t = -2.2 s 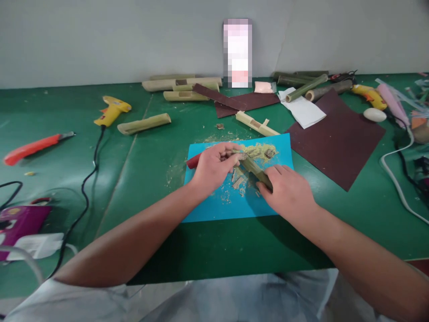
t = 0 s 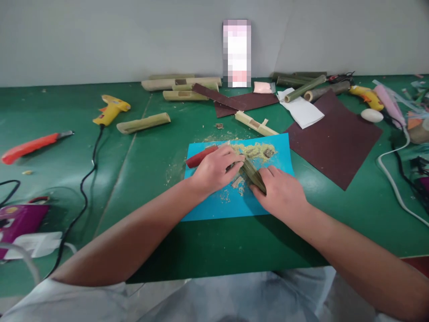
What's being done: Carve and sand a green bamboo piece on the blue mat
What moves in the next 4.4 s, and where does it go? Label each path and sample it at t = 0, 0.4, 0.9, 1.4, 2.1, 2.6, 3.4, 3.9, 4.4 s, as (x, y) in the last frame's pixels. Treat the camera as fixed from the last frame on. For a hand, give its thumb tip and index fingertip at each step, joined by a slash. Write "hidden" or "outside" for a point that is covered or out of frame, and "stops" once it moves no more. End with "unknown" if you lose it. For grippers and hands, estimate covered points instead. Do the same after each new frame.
small worn sandpaper scrap: (232, 166) (230, 165) (229, 163) (227, 161) (225, 155) (224, 151) (221, 168) (219, 177) (219, 177)
left hand: (243, 165)/(246, 162) (242, 166)/(242, 168) (240, 163)/(244, 160) (237, 158)/(240, 155) (249, 166)/(254, 162) (236, 150)/(240, 143) (246, 166)/(252, 162) (230, 155)/(231, 149) unknown
right hand: (253, 184)/(260, 181) (254, 185)/(260, 182) (254, 185)/(262, 184) (255, 185)/(264, 182) (260, 181)/(263, 181) (260, 181)/(264, 180) (260, 179)/(263, 179) (260, 179)/(264, 178) (261, 176)/(263, 172)

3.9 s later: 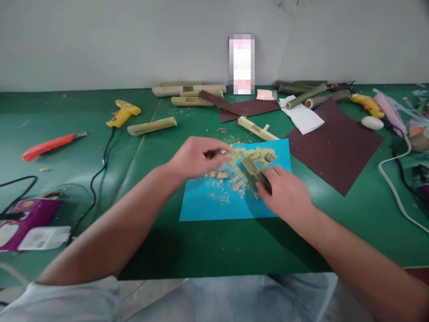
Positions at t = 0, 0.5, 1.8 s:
green bamboo piece: (257, 175) (257, 174) (267, 191)
narrow dark red sandpaper strip: (221, 103) hidden (245, 172)
right hand: (260, 182)/(265, 180) (261, 179)/(263, 174) (255, 203)/(255, 177)

